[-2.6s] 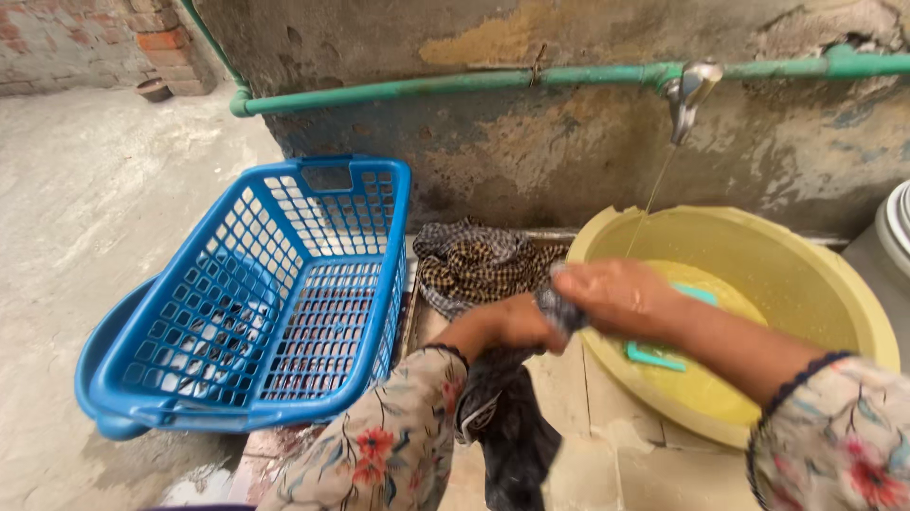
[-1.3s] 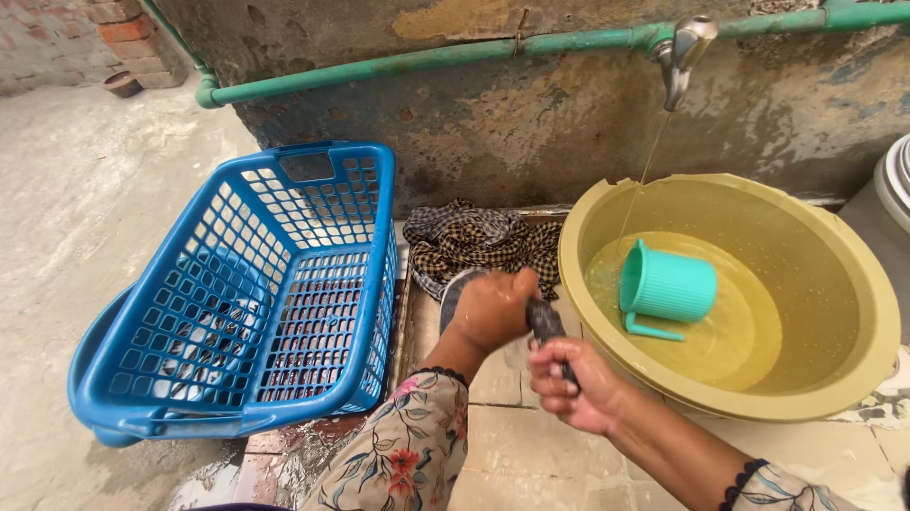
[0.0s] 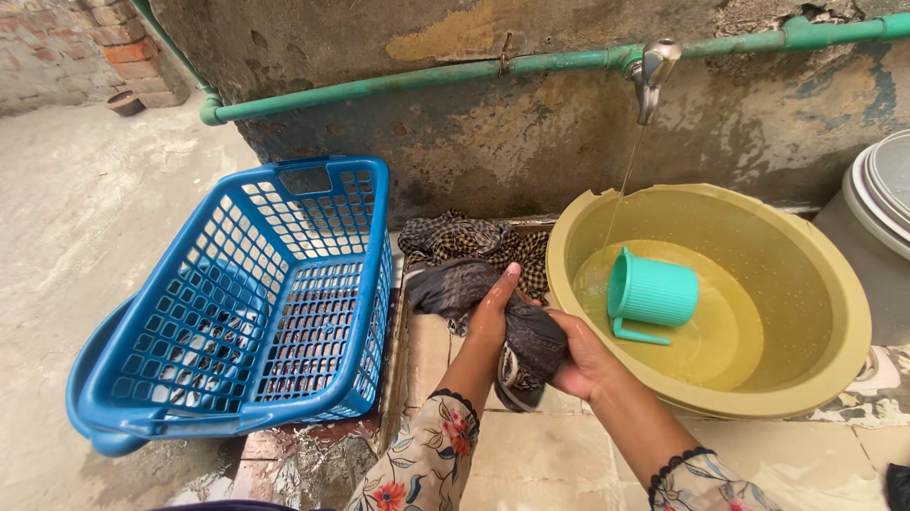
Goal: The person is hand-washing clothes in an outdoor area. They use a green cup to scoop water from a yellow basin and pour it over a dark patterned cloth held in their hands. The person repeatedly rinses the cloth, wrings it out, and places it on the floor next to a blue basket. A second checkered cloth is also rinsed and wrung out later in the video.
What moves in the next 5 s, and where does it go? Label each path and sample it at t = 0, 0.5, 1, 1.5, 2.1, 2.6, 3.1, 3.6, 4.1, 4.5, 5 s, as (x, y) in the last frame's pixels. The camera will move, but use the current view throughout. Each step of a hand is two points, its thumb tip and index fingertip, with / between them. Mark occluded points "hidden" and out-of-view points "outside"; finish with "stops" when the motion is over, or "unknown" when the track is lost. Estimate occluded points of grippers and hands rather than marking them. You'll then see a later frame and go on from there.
dark grey cloth with white trim: (509, 324) (506, 314) (517, 312) (501, 314) outside outside hidden hidden hidden hidden hidden
brown checkered cloth: (469, 257) (469, 257) (469, 257) (469, 257) (469, 257) (469, 257) (469, 257) (460, 251) (455, 297) (466, 312) (526, 208)
left hand: (518, 271)/(526, 297) (514, 268)/(529, 274) (543, 278)/(564, 297) (536, 304)/(498, 319) outside (657, 240)/(644, 236) (511, 257)/(496, 260) (472, 311)/(459, 309) (458, 336)/(433, 339) (435, 330)/(432, 344) (459, 141)/(466, 153)
right hand: (546, 303)/(537, 302) (592, 269)/(547, 270) (512, 333)/(517, 316) (552, 328)/(551, 319) outside (685, 247)/(687, 252) (533, 261)/(533, 250) (510, 302)/(508, 293) (481, 390)/(481, 373) (507, 344)/(501, 337) (537, 242)/(563, 240)

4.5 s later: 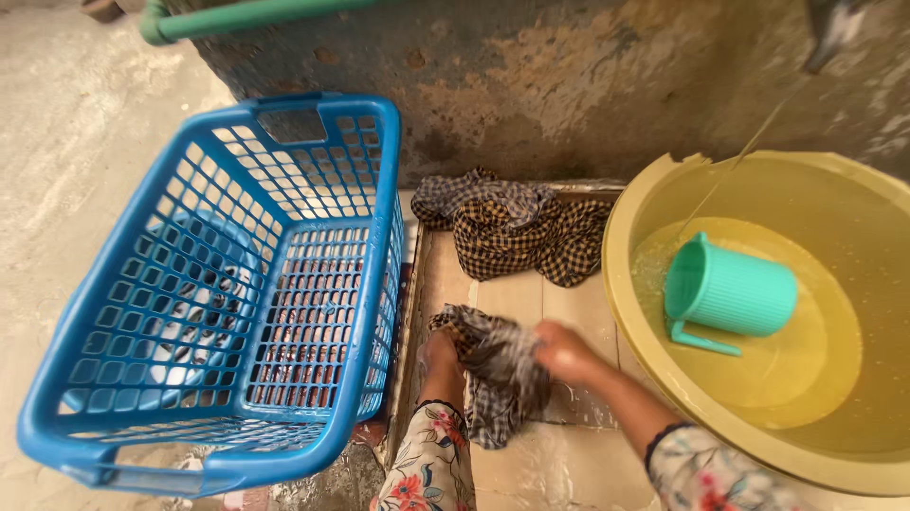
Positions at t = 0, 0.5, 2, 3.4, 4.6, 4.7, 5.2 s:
brown checkered cloth: (495, 366) (575, 281) (632, 362) (692, 272) (757, 288) (796, 296) (695, 283)
left hand: (451, 332)/(447, 347) (496, 101)/(506, 119) (581, 134)/(575, 152) (562, 210)/(557, 188) (519, 202)/(521, 205) (534, 211)/(533, 208) (622, 241)/(546, 144)
right hand: (537, 354)/(531, 344) (604, 259)/(638, 251) (659, 109)/(668, 46) outside outside outside outside

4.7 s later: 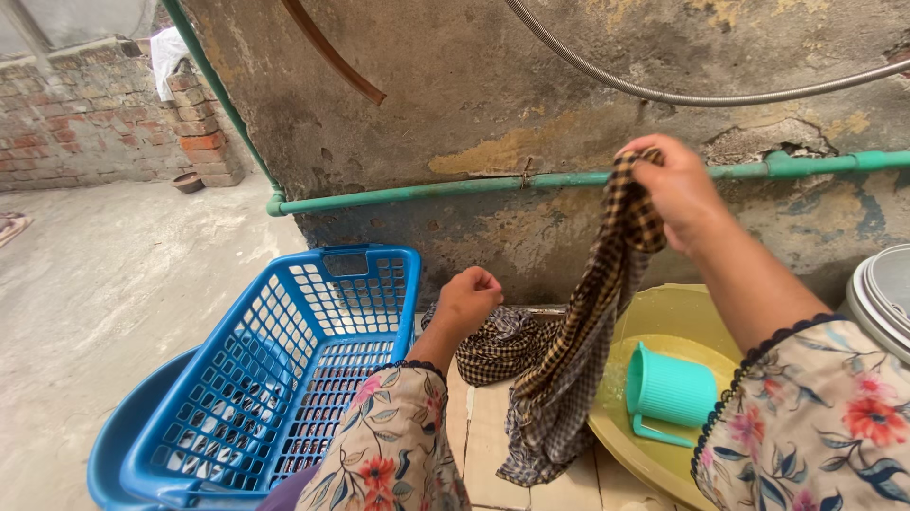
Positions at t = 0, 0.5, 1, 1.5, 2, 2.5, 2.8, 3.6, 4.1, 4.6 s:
brown checkered cloth: (589, 312) (554, 310) (627, 299) outside outside outside outside outside outside outside
left hand: (496, 292)/(496, 291) (541, 306)/(501, 256) (558, 231)/(563, 236) outside outside outside outside outside outside outside
right hand: (631, 164)/(624, 149) (572, 187)/(565, 174) (840, 140)/(808, 135) outside outside outside outside outside outside outside

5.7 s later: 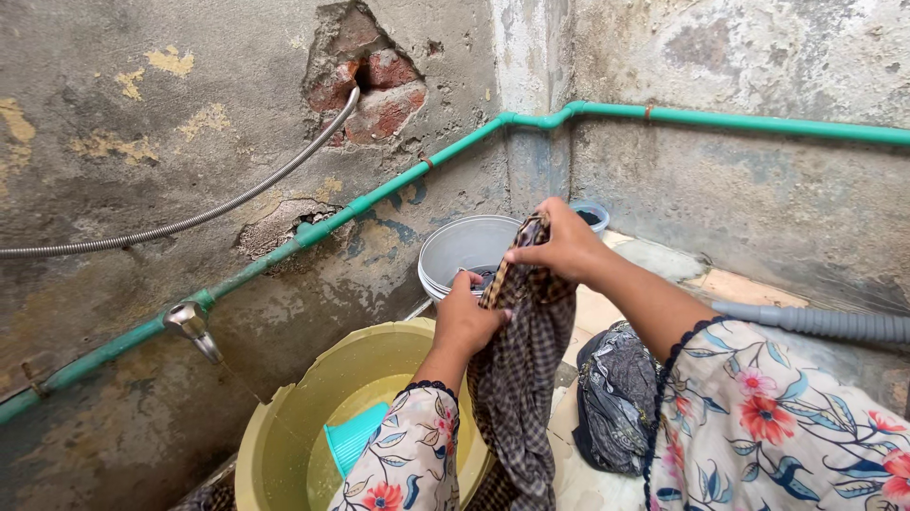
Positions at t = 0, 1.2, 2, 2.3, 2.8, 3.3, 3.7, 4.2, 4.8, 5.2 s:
brown checkered cloth: (522, 355) (489, 354) (395, 412) (294, 489) outside outside outside outside outside outside
left hand: (513, 312)/(478, 281) (483, 299)/(456, 306) (295, 332)/(364, 311) (174, 408)/(255, 406) outside outside outside/(2, 504) outside outside outside
right hand: (520, 251)/(540, 222) (508, 216)/(504, 210) (368, 358)/(404, 349) (288, 403)/(302, 409) (99, 505)/(123, 498) outside outside/(344, 477) (203, 493)/(193, 469) outside outside

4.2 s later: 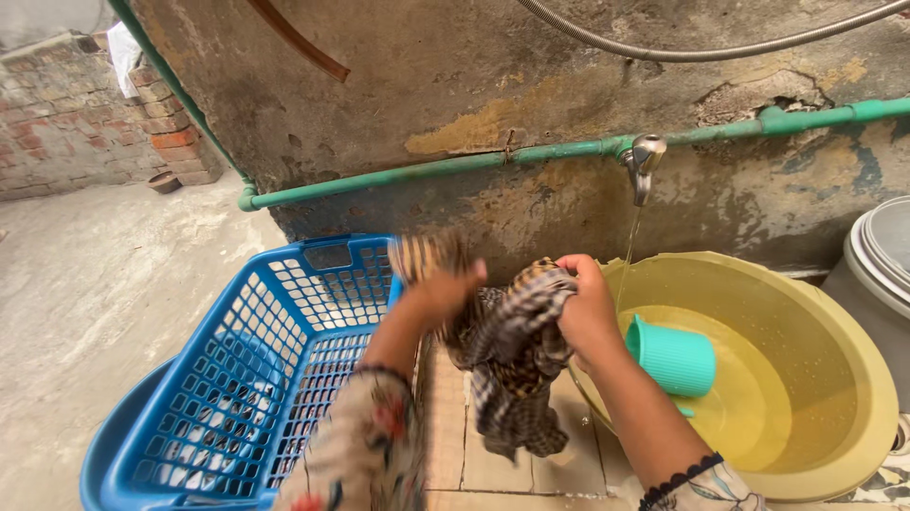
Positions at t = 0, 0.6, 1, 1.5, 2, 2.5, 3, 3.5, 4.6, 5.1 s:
brown checkered cloth: (512, 348) (512, 385) (514, 430) (510, 371) (495, 417) (493, 415) (494, 398) (535, 415) (522, 263) (517, 416)
green plastic mug: (673, 359) (673, 359) (673, 359) (673, 359) (660, 350) (673, 367) (618, 305) (538, 267) (642, 351) (631, 330)
left hand: (485, 265)/(457, 275) (542, 328)/(533, 295) (531, 395)/(503, 400) (547, 313)/(539, 303) (542, 415)/(522, 418) (549, 397)/(525, 398) (555, 371)/(546, 388) (549, 369)/(544, 362) (506, 134)/(484, 120) (546, 443)/(533, 427)
right hand: (552, 295)/(552, 273) (529, 312)/(524, 276) (531, 413)/(540, 382) (611, 339)/(639, 354) (641, 386)/(703, 399) (625, 417)/(647, 409) (622, 351)/(618, 340) (553, 309)/(551, 296) (657, 361)/(659, 372) (642, 371)/(665, 335)

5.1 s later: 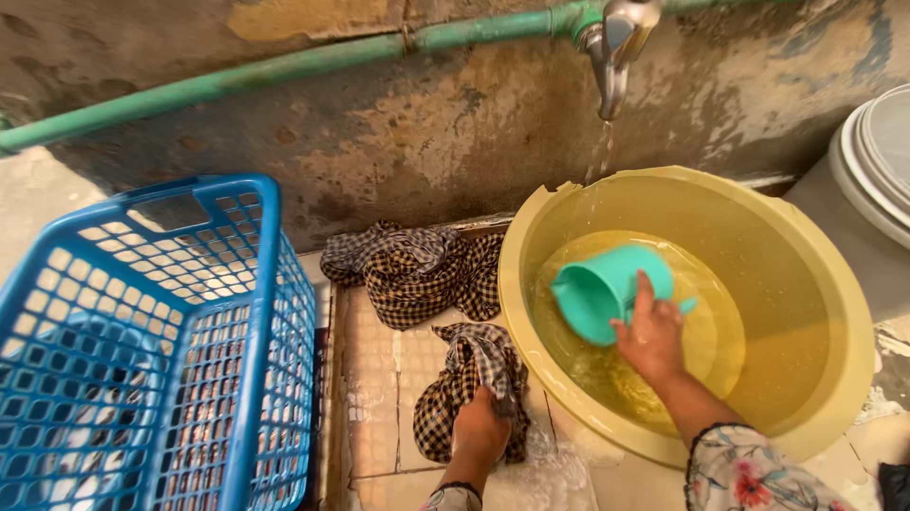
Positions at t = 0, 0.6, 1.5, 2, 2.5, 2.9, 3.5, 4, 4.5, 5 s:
brown checkered cloth: (469, 390) (470, 398) (505, 417) (474, 403) (462, 311) (478, 386) (477, 403) (498, 391) (499, 396) (477, 346)
green plastic mug: (613, 291) (585, 316) (481, 222) (558, 206) (619, 299) (675, 272) (576, 320) (536, 229) (476, 169) (598, 192)
left hand: (505, 419)/(489, 400) (519, 375)/(474, 366) (499, 355)/(480, 329) (472, 268)/(463, 264) (360, 89)/(340, 69) (472, 375)/(452, 365) (489, 384)/(470, 373) (521, 334)/(495, 330) (498, 319)/(479, 302) (441, 172)/(446, 174)
right hand: (616, 322)/(645, 275) (595, 358)/(621, 334) (562, 277)/(551, 186) (626, 277)/(657, 186) (646, 330)/(668, 313) (653, 299)/(710, 264) (590, 347)/(617, 339) (582, 282)/(609, 222) (548, 233)/(559, 153) (643, 263)/(692, 178)

